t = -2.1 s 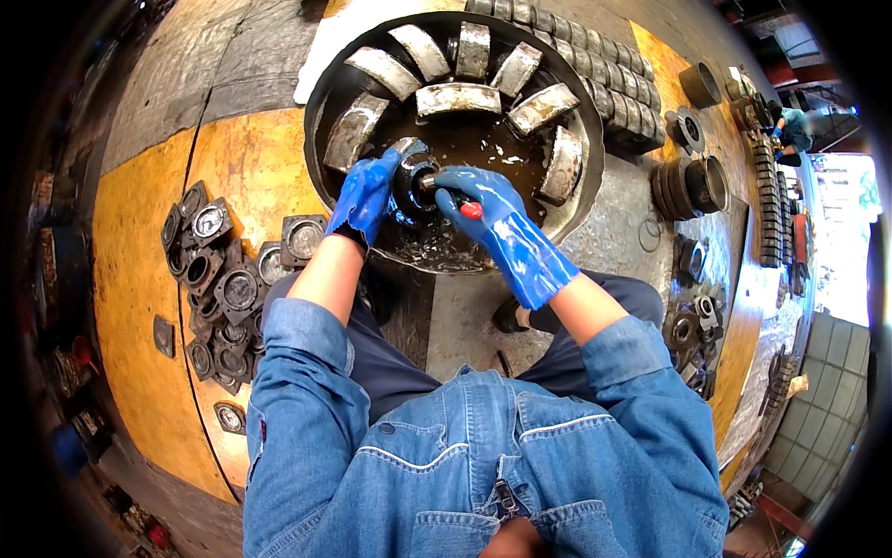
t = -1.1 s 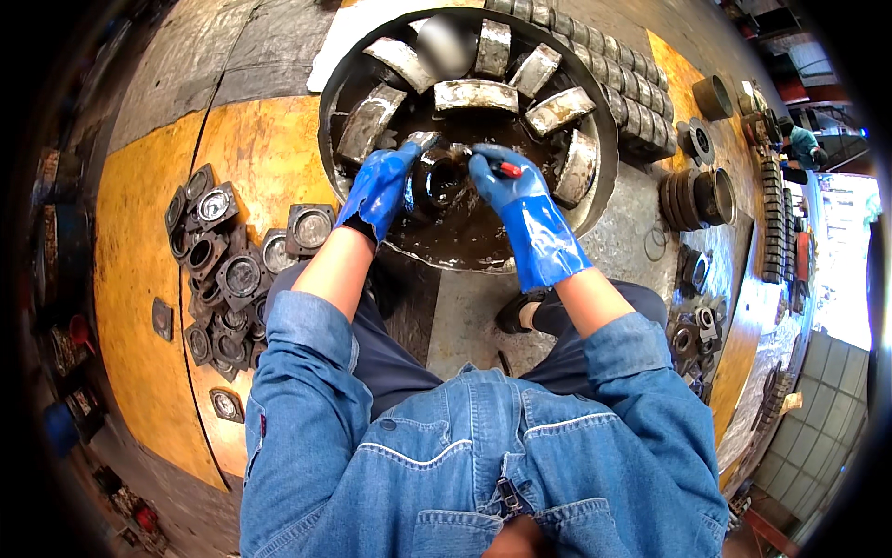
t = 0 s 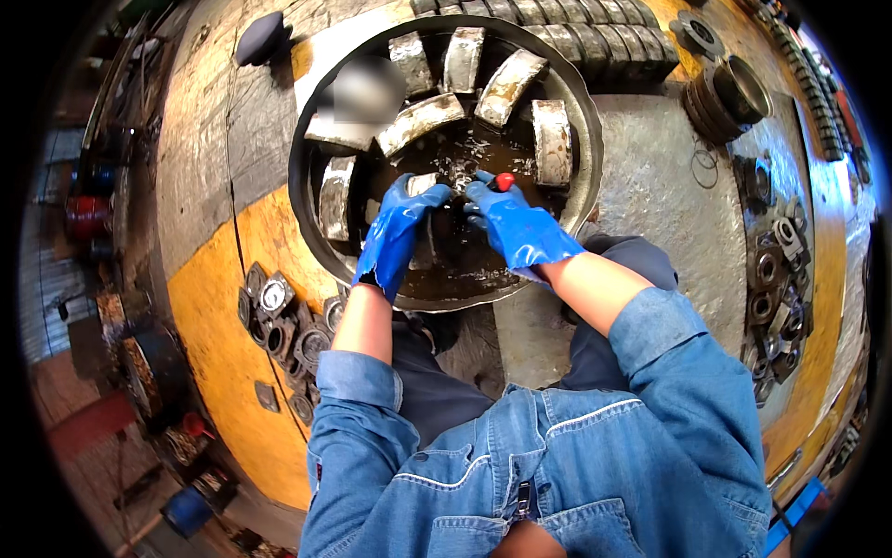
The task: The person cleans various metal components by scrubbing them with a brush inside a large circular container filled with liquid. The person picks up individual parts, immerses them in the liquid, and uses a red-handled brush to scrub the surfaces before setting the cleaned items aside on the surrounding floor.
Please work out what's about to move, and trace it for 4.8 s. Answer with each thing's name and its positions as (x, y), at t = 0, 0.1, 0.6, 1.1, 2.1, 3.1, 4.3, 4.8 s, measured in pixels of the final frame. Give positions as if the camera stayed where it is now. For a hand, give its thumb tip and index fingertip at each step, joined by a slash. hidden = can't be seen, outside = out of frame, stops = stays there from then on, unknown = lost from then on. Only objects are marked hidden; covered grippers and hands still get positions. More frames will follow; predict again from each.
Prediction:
red-handled brush: (488, 184) (477, 189) (504, 178) (454, 261) (472, 200) (486, 167) (454, 178) (469, 172)
metal bearing housing block: (429, 209) (436, 209) (455, 209) (431, 226) (445, 220) (416, 219) stops
left hand: (445, 188)/(435, 184) (452, 186)/(446, 183) (475, 209)/(431, 173) (428, 265)/(410, 224) (454, 239)/(421, 203) (421, 261)/(390, 237) stops
right hand: (465, 184)/(471, 177) (459, 187)/(467, 178) (482, 174)/(482, 174) (440, 257)/(428, 242) (466, 194)/(465, 195) (473, 174)/(479, 195) (454, 187)/(462, 186) (469, 180)/(477, 176)

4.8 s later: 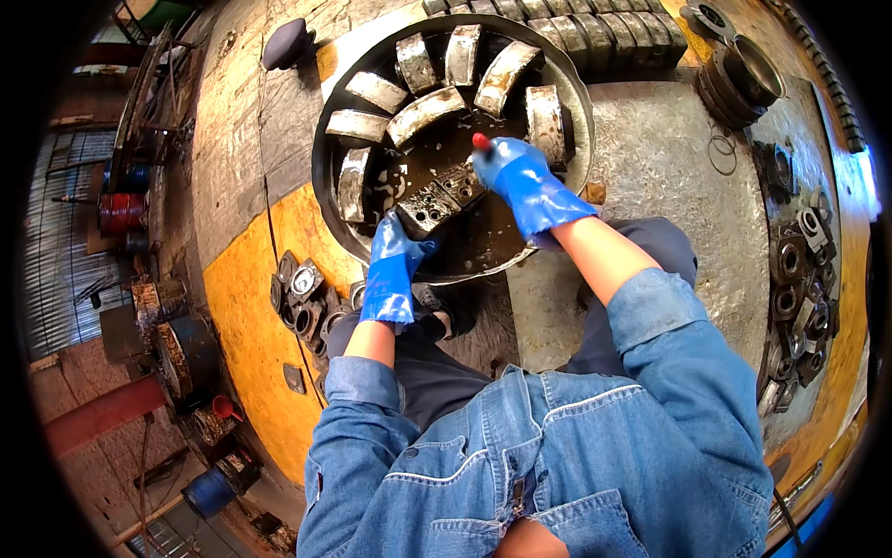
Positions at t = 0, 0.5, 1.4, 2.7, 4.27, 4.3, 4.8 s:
red-handled brush: (481, 156) (446, 172) (428, 185) (436, 168) (452, 165) (455, 168) (500, 160)
metal bearing housing block: (439, 199) (433, 208) (425, 220) (429, 211) (435, 207) (437, 207) (445, 195)
left hand: (437, 239)/(412, 221) (443, 235)/(418, 218) (439, 236)/(422, 207) stops
right hand: (480, 163)/(490, 160) (442, 182)/(447, 179) (443, 171)/(447, 172) (438, 174)/(441, 175) (441, 182)/(462, 184) (442, 186)/(462, 187) (499, 172)/(512, 172)

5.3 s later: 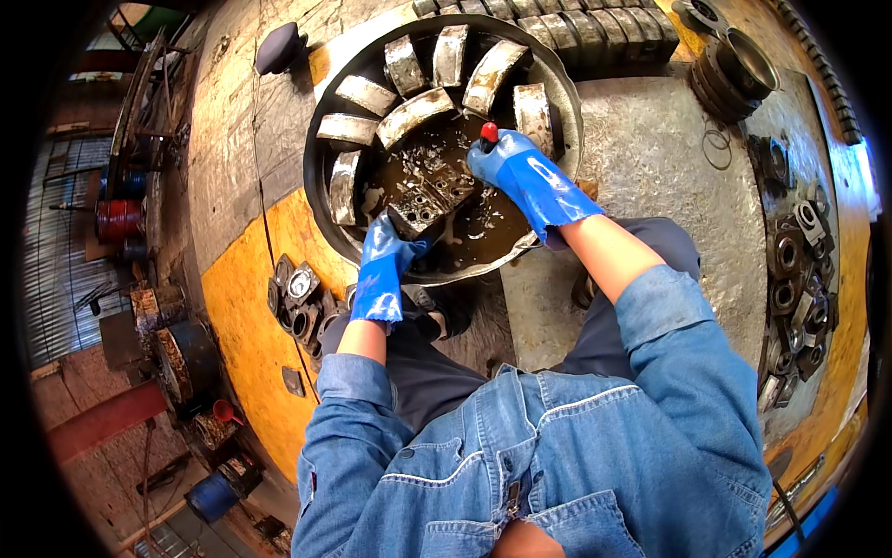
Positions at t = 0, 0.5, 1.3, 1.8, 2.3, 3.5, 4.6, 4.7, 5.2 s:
red-handled brush: (486, 144) (454, 170) (490, 141) (511, 125) hidden hidden hidden hidden hidden
metal bearing housing block: (428, 206) (424, 213) (431, 174) (431, 193) (450, 225) (467, 247) (461, 254) (463, 252) (457, 258)
left hand: (435, 241)/(403, 216) (429, 240)/(402, 224) (447, 189)/(447, 195) (433, 203)/(430, 218) (422, 196)/(432, 180) (432, 201)/(452, 173) (422, 187)/(448, 176) (426, 185)/(451, 176) (403, 214)/(434, 189)
right hand: (465, 158)/(477, 165) (450, 171)/(447, 173) (468, 189)/(476, 195) (465, 242)/(450, 236) (441, 200)/(443, 204) (428, 244)/(461, 227) (414, 254)/(455, 238) (414, 254)/(458, 233) (418, 255)/(468, 218)

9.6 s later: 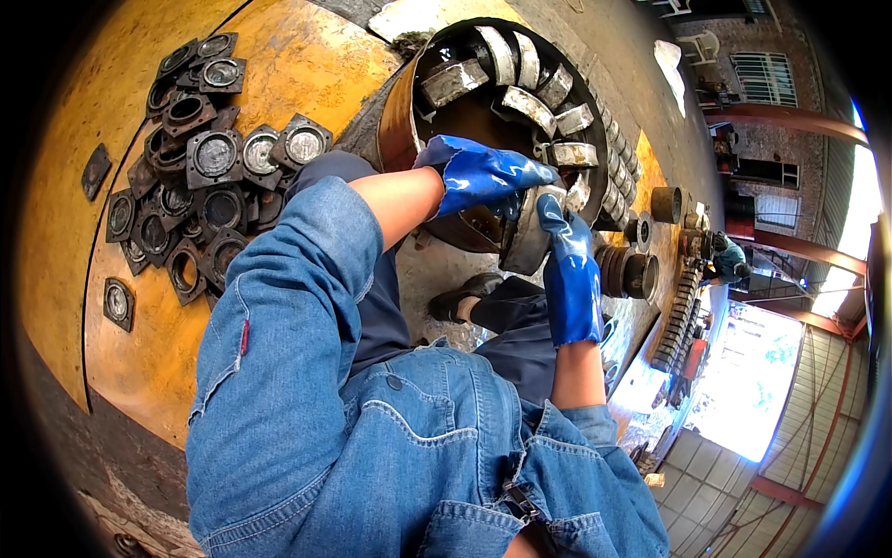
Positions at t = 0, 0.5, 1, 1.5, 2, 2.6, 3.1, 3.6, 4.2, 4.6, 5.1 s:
metal bearing housing block: (530, 229) (530, 229) (530, 229) (530, 230) (530, 229) (530, 230) (530, 230) (530, 229) (525, 226) (515, 185) (520, 180)
left hand: (550, 180)/(552, 187) (550, 180)/(552, 187) (549, 179)/(553, 183) (544, 179)/(550, 184) (544, 179)/(549, 184) (549, 178)/(551, 185) (548, 176)/(551, 184) (549, 174)/(552, 183) (549, 184)/(541, 200) (499, 143)/(502, 173) (513, 122)/(486, 139)
right hand: (556, 211)/(548, 219) (554, 212)/(547, 219) (552, 212)/(546, 219) (553, 213)/(548, 219) (552, 213)/(548, 217) (550, 212)/(547, 217) (547, 207)/(544, 212) (546, 198)/(543, 205) (529, 205)/(530, 207) (530, 212)/(528, 210) (582, 217)/(542, 209)

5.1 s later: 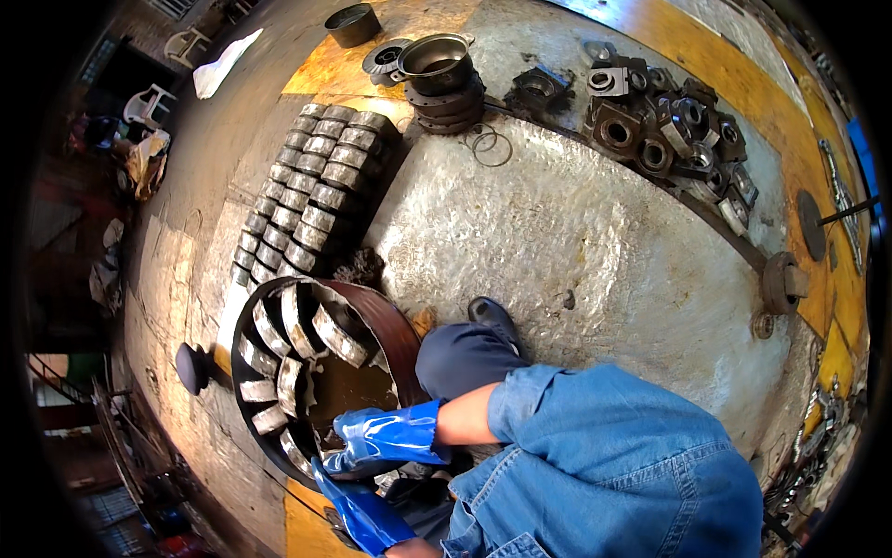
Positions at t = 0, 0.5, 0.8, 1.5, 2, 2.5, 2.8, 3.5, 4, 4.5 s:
metal bearing housing block: (339, 455) (384, 215) hidden hidden hidden hidden hidden hidden hidden hidden
metal bearing housing block: (290, 386) (290, 386) (290, 386) (290, 386) (290, 386) (290, 386) (298, 375) (336, 390) (348, 420) (333, 420)
left hand: (305, 458)/(328, 441) (348, 214)/(378, 221) (466, 163)/(471, 173) (355, 468)/(366, 454) (297, 458)/(304, 447) (295, 455)/(305, 439) (295, 450)/(307, 434) (290, 456)/(302, 439) (299, 441)/(311, 423) (338, 428)/(351, 415)
right hand: (331, 465)/(351, 442) (398, 247)/(394, 208) (620, 103)/(635, 98) (383, 321)/(374, 298) (362, 438)/(366, 414) (301, 383)/(314, 369) (294, 387)/(292, 363) (321, 396)/(325, 394) (348, 422)/(363, 403) (429, 378)/(421, 376)

